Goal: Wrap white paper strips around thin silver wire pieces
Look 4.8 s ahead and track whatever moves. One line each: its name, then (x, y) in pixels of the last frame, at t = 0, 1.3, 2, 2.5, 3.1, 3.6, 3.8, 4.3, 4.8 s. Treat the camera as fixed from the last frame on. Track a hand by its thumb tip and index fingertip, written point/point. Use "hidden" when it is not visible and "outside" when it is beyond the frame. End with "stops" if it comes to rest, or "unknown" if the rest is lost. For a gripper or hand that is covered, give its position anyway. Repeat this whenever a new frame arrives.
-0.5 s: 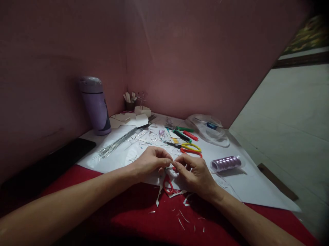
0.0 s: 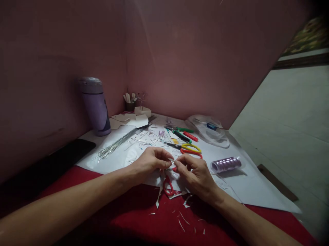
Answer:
red and yellow handled scissors: (184, 148) (184, 148) (184, 148) (183, 149) (185, 149) (187, 153) (185, 153) (185, 157) (185, 156)
small white paper-wrapped wire piece: (173, 161) (167, 158) (175, 159) (169, 154) (168, 153) (169, 152) (172, 156) (175, 159) (174, 158)
left hand: (172, 166)/(172, 161) (168, 157)/(168, 159) (175, 158)/(175, 160) (173, 153)/(168, 157) (169, 152)/(166, 152) (168, 152)/(171, 150) (172, 154)/(175, 154) (177, 161)/(176, 161) (175, 157)/(172, 161)
right hand: (177, 162)/(176, 169) (185, 157)/(184, 162) (177, 160)/(176, 165) (198, 152)/(191, 151) (199, 155)/(192, 148) (179, 161)/(180, 149) (175, 160)/(180, 148) (178, 164)/(176, 152) (175, 161)/(179, 148)

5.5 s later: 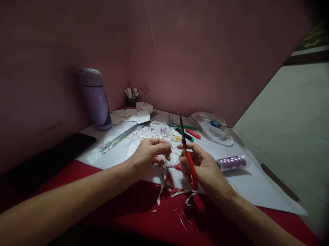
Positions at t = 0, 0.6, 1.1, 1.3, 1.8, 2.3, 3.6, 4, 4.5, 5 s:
red and yellow handled scissors: (187, 154) (184, 165) (184, 164) (184, 164) (184, 163) (184, 163) stops
small white paper-wrapped wire piece: (171, 147) (166, 141) (167, 141) (167, 141) (167, 140) (166, 141) stops
left hand: (173, 147)/(171, 150) (168, 140)/(164, 140) (168, 140)/(166, 140) (167, 139)/(164, 139) (168, 140)/(165, 140) (168, 140)/(165, 140) (167, 141)/(165, 141) (168, 141)/(165, 142) (168, 142)/(165, 144) (166, 142)/(165, 145)
right hand: (175, 159)/(179, 148) (180, 162)/(174, 169) (179, 161)/(175, 169) (178, 160)/(175, 169) (177, 160)/(174, 169) (176, 161)/(177, 170) (172, 165)/(178, 170) (170, 167)/(179, 172) (169, 167)/(177, 173) (171, 168)/(177, 174)

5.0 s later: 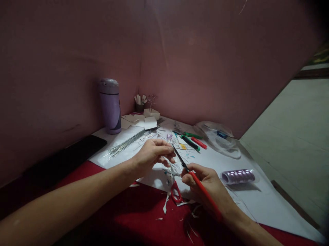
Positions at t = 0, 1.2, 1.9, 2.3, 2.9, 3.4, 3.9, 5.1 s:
red and yellow handled scissors: (191, 174) (191, 175) (205, 153) (187, 152) stops
small white paper-wrapped wire piece: (173, 148) (172, 150) (167, 149) (167, 146) (155, 124) (165, 132) hidden hidden
short white paper strip: (135, 185) (135, 185) (135, 185) (135, 185) (135, 185) (135, 185) (138, 186) (177, 178)
left hand: (176, 150)/(174, 152) (173, 153)/(172, 154) (168, 150)/(164, 149) (168, 147)/(167, 143) (156, 123)/(155, 126) (167, 131)/(165, 134) (138, 187)/(135, 189) (182, 177)/(173, 181)
right hand: (179, 176)/(185, 182) (180, 177)/(190, 185) (201, 154)/(203, 145) (194, 155)/(188, 147) (191, 160)/(187, 158) (193, 162)/(187, 158) (191, 167)/(186, 163) (181, 177)/(178, 180)

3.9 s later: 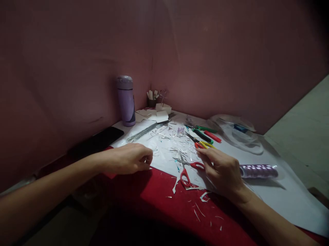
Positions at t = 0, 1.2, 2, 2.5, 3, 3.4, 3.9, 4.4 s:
short white paper strip: (150, 167) (185, 162) (190, 158) (190, 159) (170, 160) (163, 172) stops
left hand: (149, 168)/(147, 169) (190, 161)/(181, 165) (191, 159)/(191, 162) (191, 162)/(186, 167) (169, 161)/(166, 166) (159, 152)/(159, 151) (143, 146)/(145, 151) (152, 151)/(151, 153)
right hand: (200, 155)/(196, 152) (188, 162)/(186, 165) (194, 153)/(196, 161) (193, 154)/(194, 165) (193, 155)/(190, 164) (192, 157)/(190, 166) (191, 159)/(190, 169) (190, 161)/(190, 173)

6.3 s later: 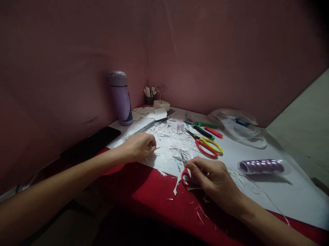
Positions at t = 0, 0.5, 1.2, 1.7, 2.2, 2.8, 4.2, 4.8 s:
red and yellow handled scissors: (202, 143) (202, 143) (202, 143) (202, 143) (202, 143) (202, 143) (209, 136) (204, 146)
thin white paper piece with wire: (157, 149) (164, 153) (160, 152) (181, 162) (191, 161) (192, 161) (186, 147) (186, 156)
left hand: (154, 149)/(154, 150) (164, 154)/(157, 156) (158, 152)/(157, 153) (181, 165)/(175, 166) (181, 138)/(191, 157) (194, 161)/(189, 162) (185, 142)/(182, 144) (184, 155)/(187, 157)
right hand: (189, 163)/(190, 177) (189, 164)/(190, 177) (189, 163)/(190, 177) (188, 164)/(187, 173) (192, 158)/(197, 171) (200, 151)/(198, 166) (207, 143)/(209, 128) (200, 151)/(198, 141)

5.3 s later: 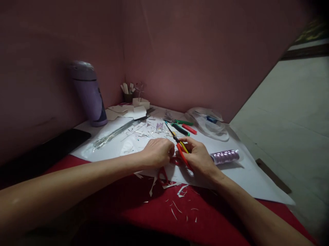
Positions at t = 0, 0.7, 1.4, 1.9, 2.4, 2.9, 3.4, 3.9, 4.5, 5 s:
red and yellow handled scissors: (179, 145) (185, 143) stops
thin white paper piece with wire: (174, 155) (172, 152) (173, 152) (172, 151) stops
left hand: (169, 156)/(172, 158) (170, 153)/(171, 155) (173, 151)/(171, 155) (173, 149)/(171, 156) (173, 150)/(170, 156) (173, 151)/(169, 154) (171, 149)/(168, 153) stops
right hand: (178, 151)/(175, 143) (181, 145)/(181, 136) (174, 150)/(179, 137) (176, 148)/(180, 136) (174, 149)/(179, 136) (174, 149)/(179, 138) (172, 151)/(177, 139) (172, 151)/(178, 139) (171, 152)/(178, 139) (173, 150)/(181, 138)

